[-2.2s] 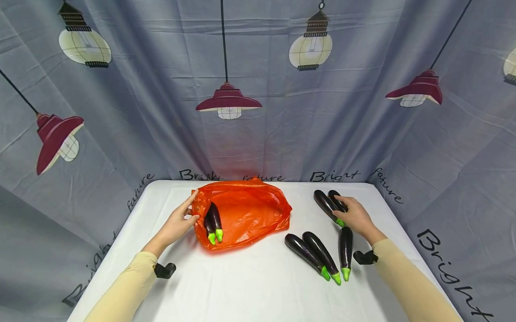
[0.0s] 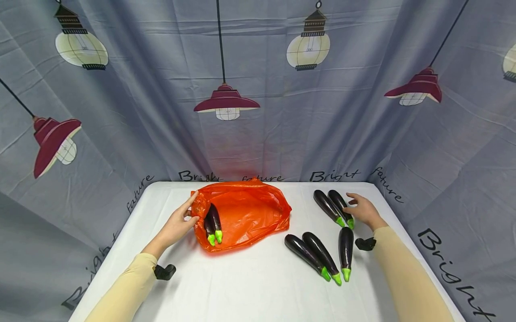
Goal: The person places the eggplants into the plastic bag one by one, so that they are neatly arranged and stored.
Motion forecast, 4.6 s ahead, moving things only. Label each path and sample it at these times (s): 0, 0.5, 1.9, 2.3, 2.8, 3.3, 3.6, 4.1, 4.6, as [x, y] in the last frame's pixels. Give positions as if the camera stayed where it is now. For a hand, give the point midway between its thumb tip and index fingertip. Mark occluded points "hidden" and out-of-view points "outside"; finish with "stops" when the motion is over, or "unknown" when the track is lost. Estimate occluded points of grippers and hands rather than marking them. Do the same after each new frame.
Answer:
dark purple eggplant with green stem: [340, 206] [340, 206] [339, 205] [340, 205] [340, 206] [341, 199] [338, 191] [327, 186] [312, 186]
right hand: [351, 202] [351, 204] [350, 207] [351, 207] [352, 208] [351, 201] [348, 192] [336, 188] [323, 188]

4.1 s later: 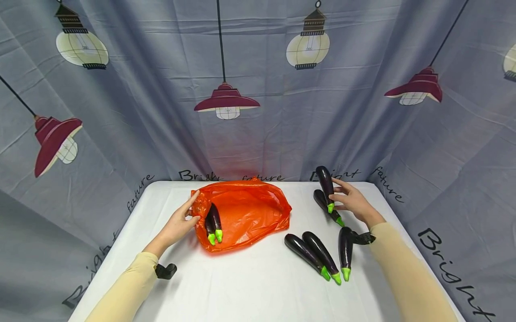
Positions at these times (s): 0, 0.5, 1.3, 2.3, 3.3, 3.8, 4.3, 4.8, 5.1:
dark purple eggplant with green stem: [327, 185] [312, 185] [291, 192] [261, 204] [238, 212] [229, 211] [225, 212] stops
right hand: [336, 187] [323, 187] [300, 194] [270, 204] [246, 213] [235, 212] [232, 212] stops

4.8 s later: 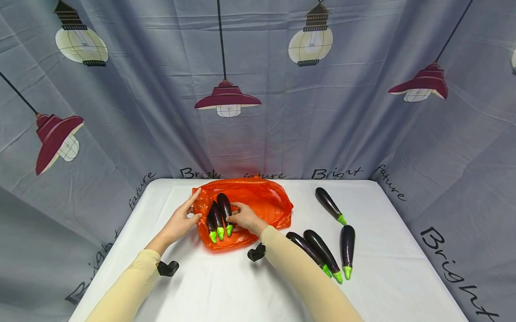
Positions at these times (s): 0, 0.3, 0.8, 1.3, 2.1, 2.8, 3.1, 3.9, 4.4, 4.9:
right hand: [231, 212] [231, 213] [231, 215] [233, 215] [238, 213] [261, 207] [269, 206] [294, 199] [306, 198] [320, 196]

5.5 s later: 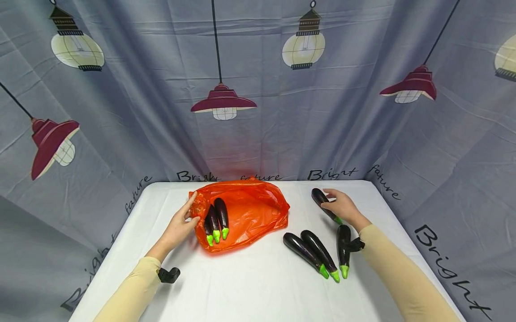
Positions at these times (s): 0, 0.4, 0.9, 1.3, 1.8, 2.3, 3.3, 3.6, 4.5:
right hand: [328, 197] [332, 199] [336, 201] [336, 202] stops

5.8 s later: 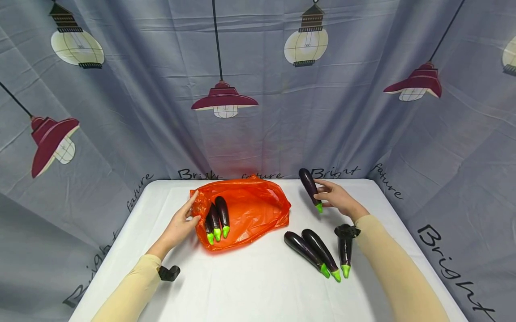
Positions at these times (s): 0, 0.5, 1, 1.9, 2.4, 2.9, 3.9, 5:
dark purple eggplant with green stem: [310, 187] [302, 186] [289, 188] [261, 206] [249, 211] [243, 211] [236, 207] [235, 209]
right hand: [319, 188] [311, 187] [299, 190] [270, 207] [257, 211] [250, 211] [242, 207] [240, 209]

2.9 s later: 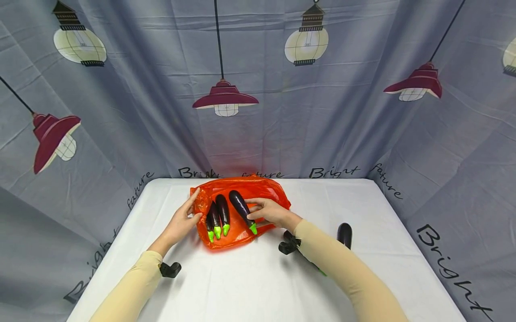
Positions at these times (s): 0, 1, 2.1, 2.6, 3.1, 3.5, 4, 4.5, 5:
right hand: [250, 210] [242, 206] [240, 208] [240, 208] [242, 208] [244, 207] [249, 207] [251, 206] [261, 204]

